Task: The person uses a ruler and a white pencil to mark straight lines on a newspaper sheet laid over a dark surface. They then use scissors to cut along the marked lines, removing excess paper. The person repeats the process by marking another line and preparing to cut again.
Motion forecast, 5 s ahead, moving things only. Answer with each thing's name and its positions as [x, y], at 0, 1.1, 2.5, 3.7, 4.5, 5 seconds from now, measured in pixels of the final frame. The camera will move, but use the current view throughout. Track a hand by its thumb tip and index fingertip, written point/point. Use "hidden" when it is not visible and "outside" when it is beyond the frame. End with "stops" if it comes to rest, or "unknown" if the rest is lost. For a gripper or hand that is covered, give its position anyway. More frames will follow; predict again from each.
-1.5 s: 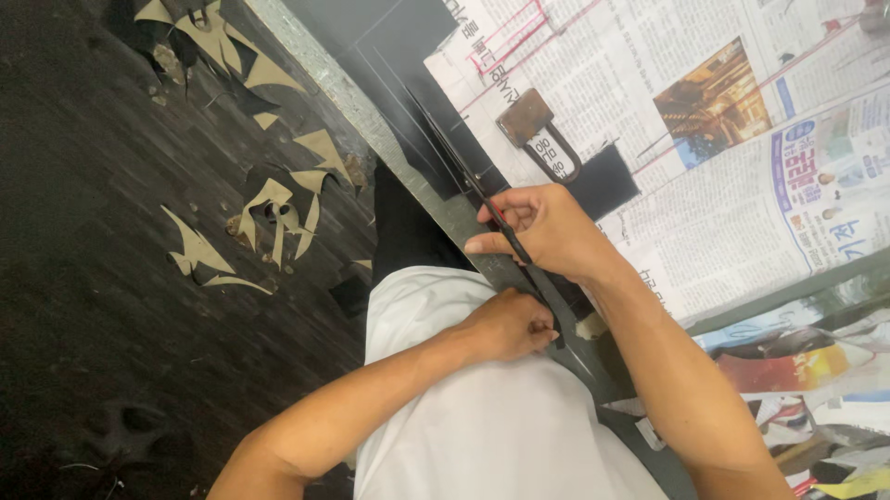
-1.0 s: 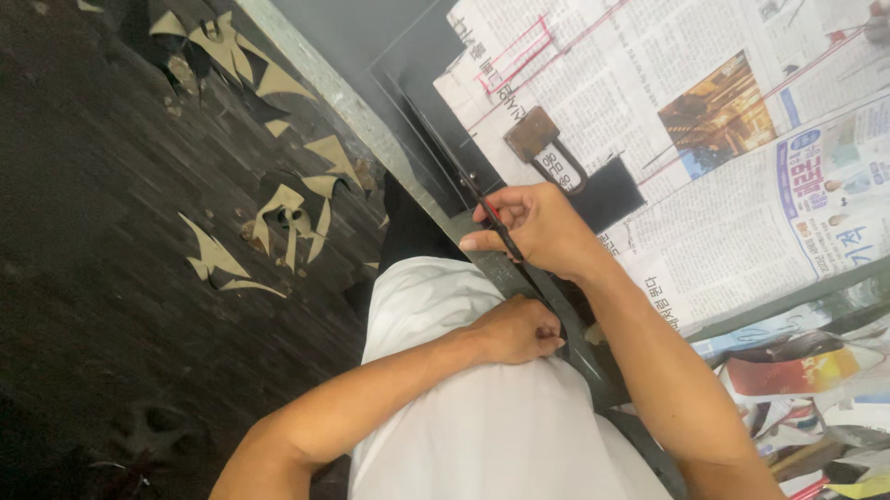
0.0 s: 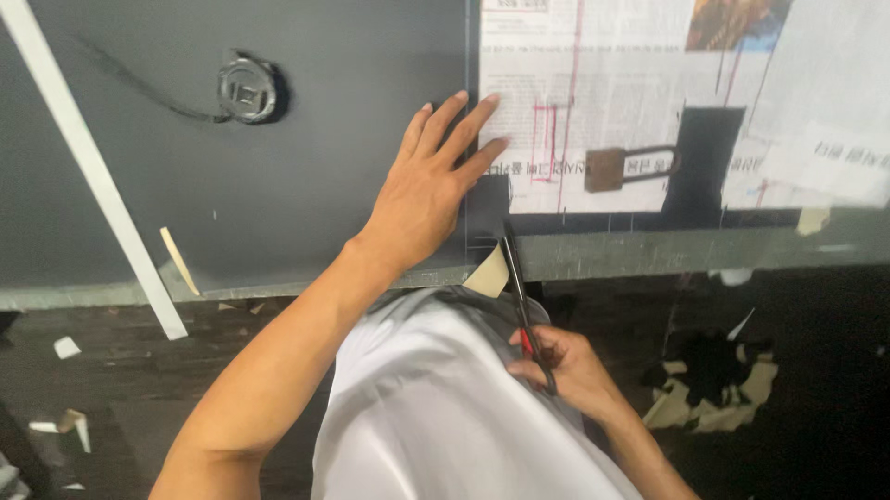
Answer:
black scissors with red handle: [519, 294] [506, 297] [580, 248] [592, 187] [573, 197] [524, 264]
left hand: [459, 182]/[495, 140] [469, 204]/[498, 149] [480, 214]/[486, 151] [478, 219]/[487, 159] [524, 209]/[484, 146] [449, 201]/[443, 162]
right hand: [511, 368]/[513, 347] [476, 343]/[489, 326] [594, 307]/[594, 289] [636, 236]/[637, 213] [610, 255]/[608, 228] [521, 323]/[522, 298]

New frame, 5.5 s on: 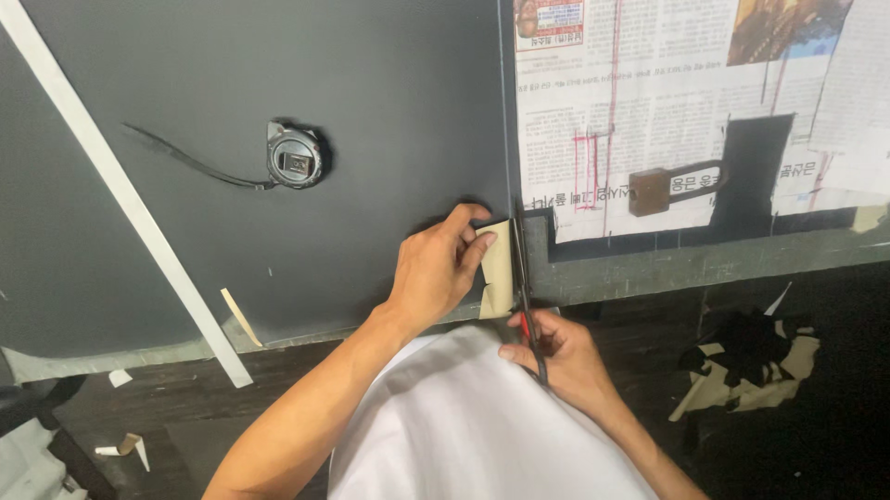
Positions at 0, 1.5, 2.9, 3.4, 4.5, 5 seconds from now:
black scissors with red handle: [524, 289] [513, 225] outside outside outside outside
left hand: [489, 238]/[482, 219] [481, 240]/[476, 215] [481, 238]/[478, 217] [481, 237]/[477, 217] [490, 239]/[484, 223] [497, 211]/[482, 225]
right hand: [502, 353]/[509, 331] [486, 284]/[496, 273] [461, 13]/[475, 25] outside outside [745, 34]/[749, 14]

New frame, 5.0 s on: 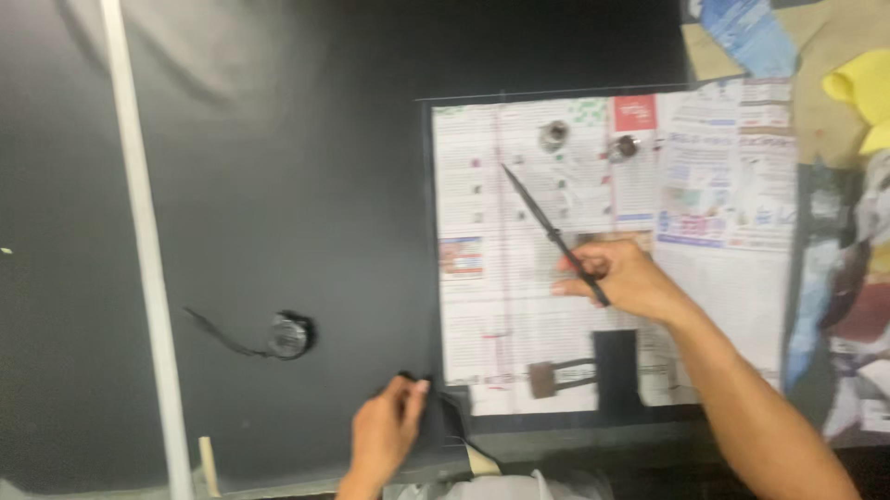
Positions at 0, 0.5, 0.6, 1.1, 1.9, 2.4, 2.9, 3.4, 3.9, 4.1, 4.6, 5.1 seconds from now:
black scissors with red handle: [555, 235] [803, 131] [806, 112] [783, 70] outside outside [765, 37] [784, 76] [757, 74] [750, 76] [747, 77] [738, 76]
left hand: [422, 384]/[412, 394] [667, 255]/[665, 241] [698, 215]/[696, 194] [712, 138]/[696, 106] stops
right hand: [559, 287]/[567, 274] [826, 184]/[822, 163] [835, 162]/[826, 137] [826, 98]/[799, 83] outside outside [805, 68]/[797, 39] [838, 100]/[801, 92] [798, 104]/[770, 90] [795, 106]/[768, 90] [791, 108]/[765, 94] [787, 103]/[762, 85]

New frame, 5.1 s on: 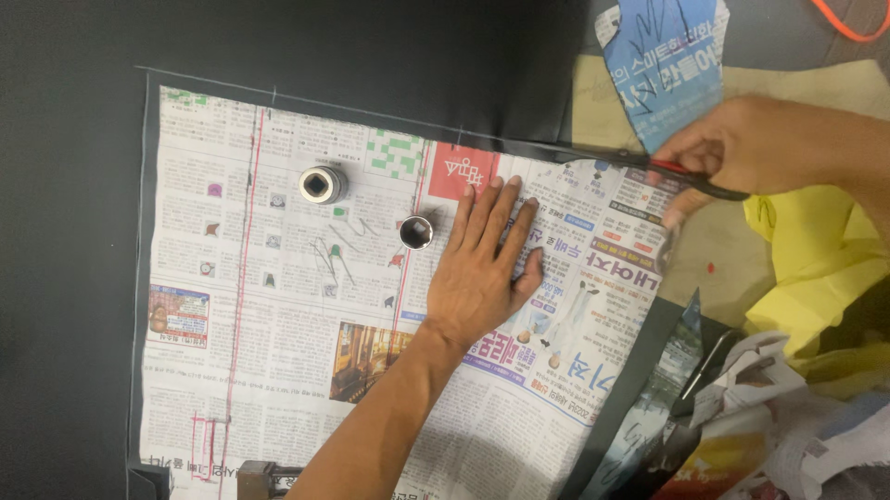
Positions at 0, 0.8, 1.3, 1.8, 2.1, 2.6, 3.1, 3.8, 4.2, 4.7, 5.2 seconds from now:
black scissors with red handle: [633, 160] [585, 151] [538, 147] [473, 132] [453, 124] [403, 112] [354, 103] [286, 88] [270, 85] [473, 75] [787, 343]
metal socket with square hole: [321, 183] [321, 183] [321, 183] [321, 183] [321, 183] [321, 183] [321, 183] [321, 183] [321, 183] [321, 183] [290, 294]
left hand: [538, 253]/[529, 204] [534, 254]/[525, 204] [535, 254]/[524, 204] [534, 256]/[524, 206] [531, 256]/[523, 207] [528, 255]/[518, 206] [525, 253]/[517, 205] [525, 253]/[514, 205] [525, 255]/[516, 204] [538, 271]/[524, 208] [416, 261]/[386, 172]
right hand: [670, 226]/[661, 182] [610, 218]/[605, 169] [556, 212]/[559, 170] [496, 194]/[503, 153] [473, 188]/[477, 146] [422, 173]/[428, 139] [369, 162]/[374, 134] [310, 149]/[320, 122] [294, 148]/[303, 117] [485, 193]/[501, 123] [769, 425]/[805, 376]

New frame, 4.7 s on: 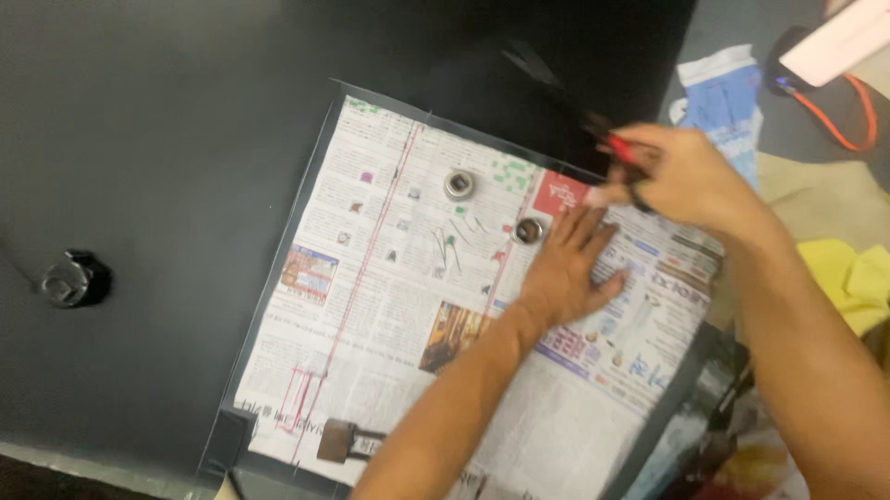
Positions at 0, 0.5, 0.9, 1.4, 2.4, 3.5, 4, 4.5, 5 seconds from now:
black scissors with red handle: [591, 122] [795, 375] [766, 411] [763, 424] stops
newspaper pattern sheet: [466, 317] [466, 317] [466, 317] [466, 317] [466, 317] [466, 317] [460, 300] [404, 296] [134, 174]
rusty padlock: [348, 442] [348, 442] [348, 442] [348, 442] [348, 442] outside outside stops
metal socket with square hole: [460, 183] [416, 266] [381, 330] [339, 407] [142, 377] [105, 334] stops
metal socket with round opening: [528, 231] [528, 231] [523, 230] [360, 409] [115, 383] [96, 329] stops
white pencil: hidden hidden hidden hidden hidden hidden hidden [572, 470] [554, 466]
left hand: [621, 274]/[614, 224] [527, 252]/[518, 179] [531, 247]/[525, 209] [379, 417]/[358, 399] [135, 387]/[96, 385] [300, 364]/[253, 317] [274, 337]/[241, 297] [157, 262]/[155, 265] outside
right hand: [600, 202]/[613, 156] [788, 447]/[817, 408] [762, 477]/[786, 451] [606, 423]/[623, 391] [421, 452]/[429, 420] outside outside outside outside/[527, 494]

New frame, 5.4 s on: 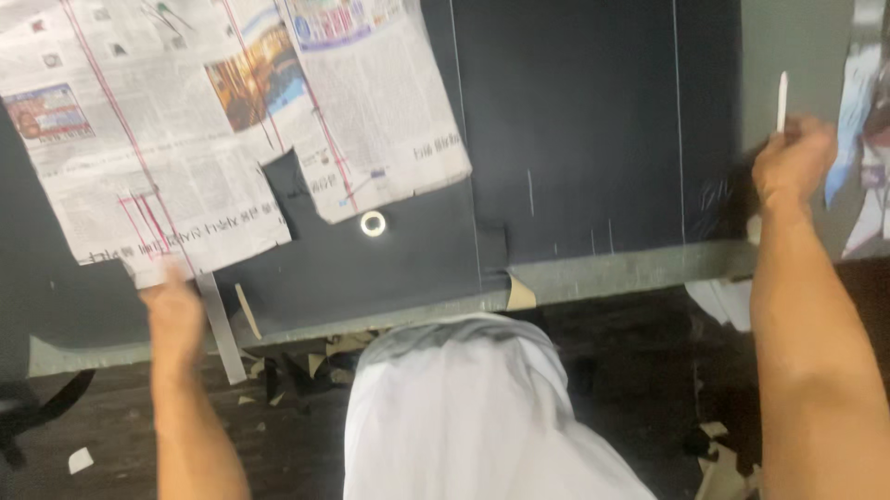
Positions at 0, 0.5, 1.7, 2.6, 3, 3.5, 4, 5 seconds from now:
white pencil: [782, 106] [699, 102] [496, 101] [562, 321] [570, 308] [568, 307] [568, 305] [592, 236]
long metal ruler: [220, 326] [148, 320] [359, 36] [561, 159] [560, 116] [564, 145] [565, 137] [556, 162]
left hand: [183, 266]/[188, 265] [177, 337]/[156, 336] [402, 231]/[409, 246] [526, 57]/[519, 19] [550, 67]/[547, 24] [555, 67]/[549, 33] [556, 67]/[553, 27] [542, 124]/[545, 26]
right hand: [784, 140]/[793, 124] [708, 139]/[708, 118] [484, 118]/[478, 112] [550, 318]/[577, 292] [555, 316]/[574, 287] [552, 312]/[573, 285] [552, 313]/[572, 286] [589, 260]/[593, 238]

